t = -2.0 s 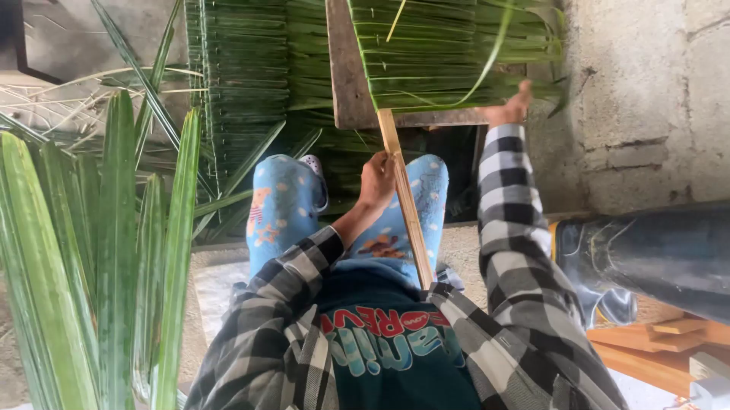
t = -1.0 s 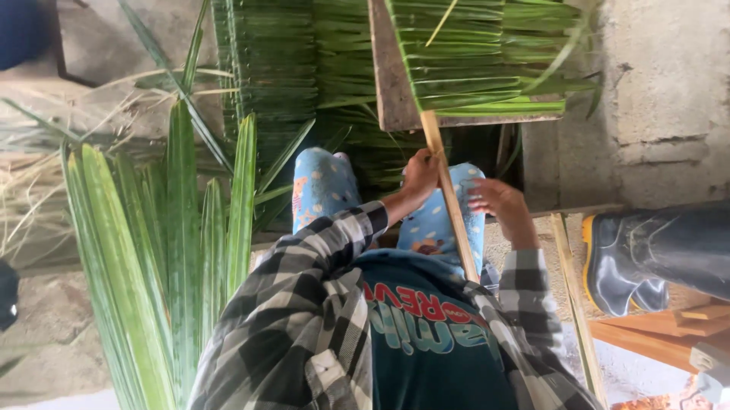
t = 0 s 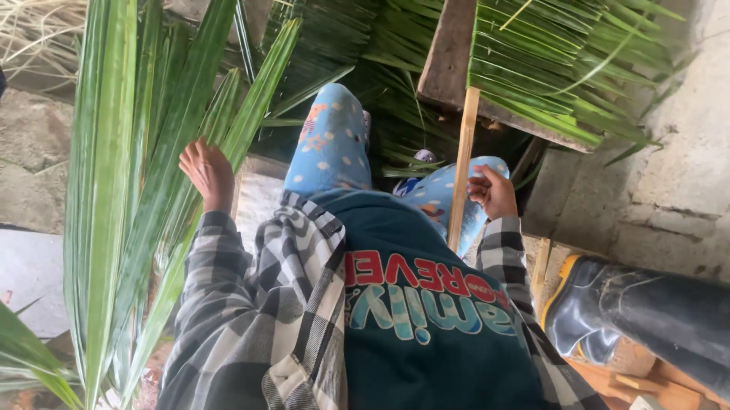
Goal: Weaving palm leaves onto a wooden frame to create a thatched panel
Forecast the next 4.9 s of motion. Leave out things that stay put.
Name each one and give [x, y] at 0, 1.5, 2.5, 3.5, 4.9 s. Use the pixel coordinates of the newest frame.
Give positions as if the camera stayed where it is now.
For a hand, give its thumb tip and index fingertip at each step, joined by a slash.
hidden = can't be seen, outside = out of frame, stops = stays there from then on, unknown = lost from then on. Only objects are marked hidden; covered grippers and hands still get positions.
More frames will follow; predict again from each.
long green palm leaf: [111, 177] [111, 173] [142, 154] [168, 183] [292, 176]
left hand: [210, 146]/[205, 136] [147, 131]/[130, 127] [135, 119]/[140, 125] [192, 123]/[172, 117] [145, 84]/[117, 69]
right hand: [484, 162]/[474, 165] [483, 163]/[474, 166] [482, 163]/[472, 164] [483, 161]/[474, 165] [356, 120]/[345, 107]

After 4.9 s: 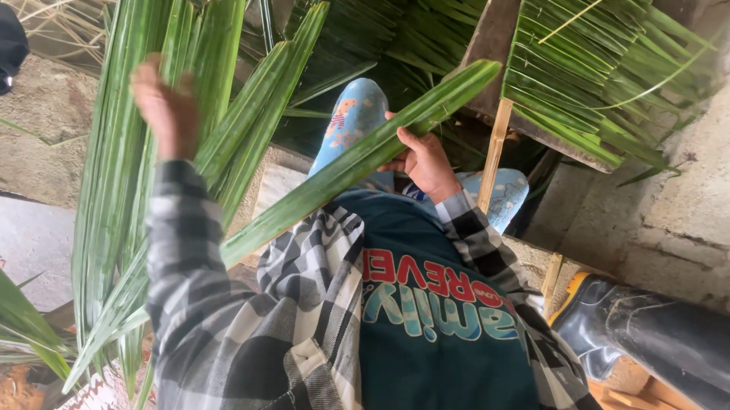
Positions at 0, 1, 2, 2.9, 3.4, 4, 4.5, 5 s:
long green palm leaf: [331, 180] [335, 182] [332, 189] [335, 185] [337, 184] [335, 187] [335, 184] [350, 164]
long green palm leaf: hidden hidden hidden hidden [141, 132] [134, 134] [124, 137] [251, 133]
left hand: [184, 71]/[159, 54] [125, 114]/[97, 120] [173, 143]/[134, 120] [120, 106]/[119, 101] [148, 85]/[140, 89] [164, 113]/[140, 105] [124, 83]/[123, 74] [319, 74]/[321, 46]
right hand: [401, 129]/[388, 114] [410, 134]/[396, 120] [406, 139]/[393, 125] [405, 138]/[392, 125] [411, 137]/[397, 125] [412, 138]/[397, 126] [412, 132]/[399, 119] [418, 114]/[411, 90]

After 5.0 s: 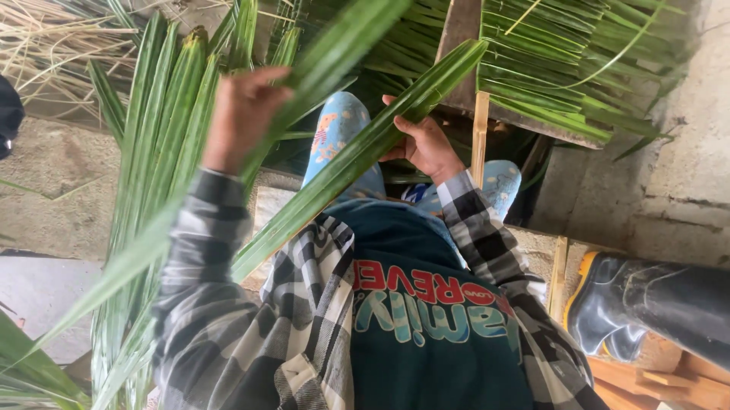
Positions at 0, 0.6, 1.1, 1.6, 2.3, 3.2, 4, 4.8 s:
long green palm leaf: [336, 177] [355, 166] [298, 190] [325, 104] [369, 109] [366, 105] [359, 111] [515, 134]
long green palm leaf: [234, 159] [341, 149] [277, 173] [332, 79] [377, 94] [376, 84] [365, 97] [519, 125]
left hand: [291, 95]/[290, 68] [357, 135]/[355, 115] [368, 146]/[367, 122] [460, 148]/[474, 108] [475, 141]/[494, 110] [464, 105]/[467, 102] [451, 109]/[449, 111] [483, 108]/[472, 116]
right hand: [395, 119]/[385, 98] [395, 120]/[388, 121] [403, 131]/[394, 138] [522, 135]/[513, 131] [532, 120]/[517, 116] [503, 111]/[493, 121] [501, 113]/[492, 124] [494, 117]/[489, 124]

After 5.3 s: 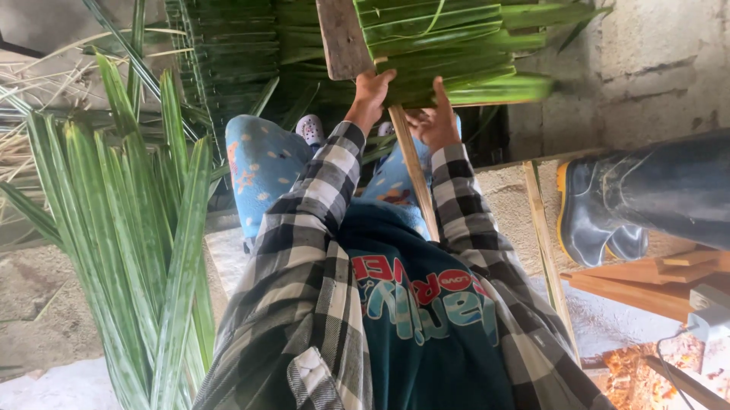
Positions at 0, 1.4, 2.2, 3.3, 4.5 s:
long green palm leaf: [456, 91] [445, 88] [443, 90] [444, 88] [439, 71]
long green palm leaf: [456, 77] [444, 75] [441, 77] [443, 76] [437, 58]
thatched leaf panel on wooden stick: [433, 28] [433, 28] [433, 28] [430, 20] [421, 18]
left hand: [395, 70]/[386, 76] [375, 62]/[375, 61] [373, 69]/[370, 63] [377, 102]/[398, 113] [370, 91]/[400, 95]
right hand: [438, 78]/[431, 96] [463, 72]/[459, 82] [463, 76]/[461, 91] [463, 75]/[465, 94] [461, 55]/[459, 69]

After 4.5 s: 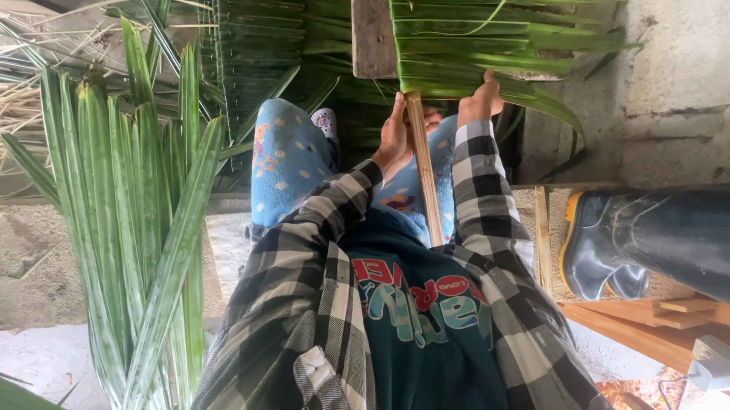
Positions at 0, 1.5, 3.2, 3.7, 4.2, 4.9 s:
long green palm leaf: [468, 83] [472, 74] [498, 71] [492, 77] [495, 77] [499, 76]
long green palm leaf: [468, 71] [469, 58] [499, 57] [493, 64] [494, 64] [499, 63]
thin stitching strip: [490, 18] [490, 18] hidden [497, 36] [508, 49] [479, 55]
thatched leaf panel on wooden stick: [459, 28] [457, 29] [472, 19] [467, 31] stops
left hand: [398, 94]/[426, 102] [405, 44]/[395, 63] unknown
right hand: [492, 71]/[487, 85] [487, 51]/[492, 66] [438, 52]/[439, 68] [440, 62]/[438, 66] [436, 65]/[437, 67] [441, 61]/[431, 60]

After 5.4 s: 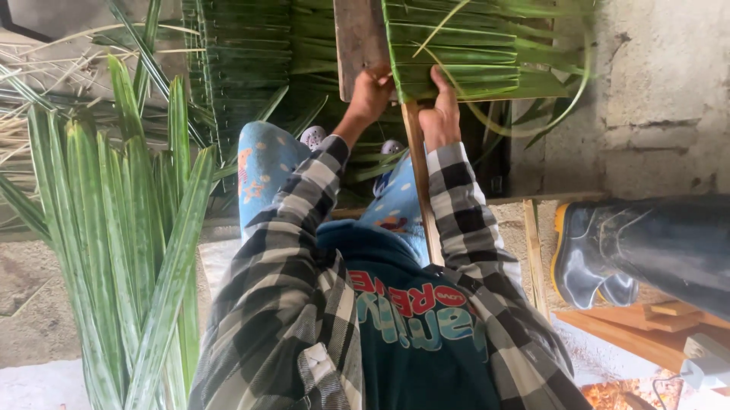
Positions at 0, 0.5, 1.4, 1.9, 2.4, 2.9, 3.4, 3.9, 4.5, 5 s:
thin stitching strip: [570, 108] [516, 46] [506, 46] [523, 48] [483, 47] [422, 43] [421, 41] [419, 40] [414, 42] [434, 40]
left hand: [386, 76]/[399, 69] [363, 86]/[379, 79] [392, 82]/[396, 81] [408, 84]/[405, 88] [387, 82]/[390, 82] [428, 88]/[424, 75] unknown
right hand: [427, 76]/[429, 62] [431, 55]/[427, 58] [429, 53]/[426, 55] [432, 55]/[424, 56] [409, 90]/[430, 62] [419, 69]/[414, 73] [423, 67]/[424, 79] [423, 73]/[424, 85] [419, 79]/[423, 92] [414, 86]/[419, 85]

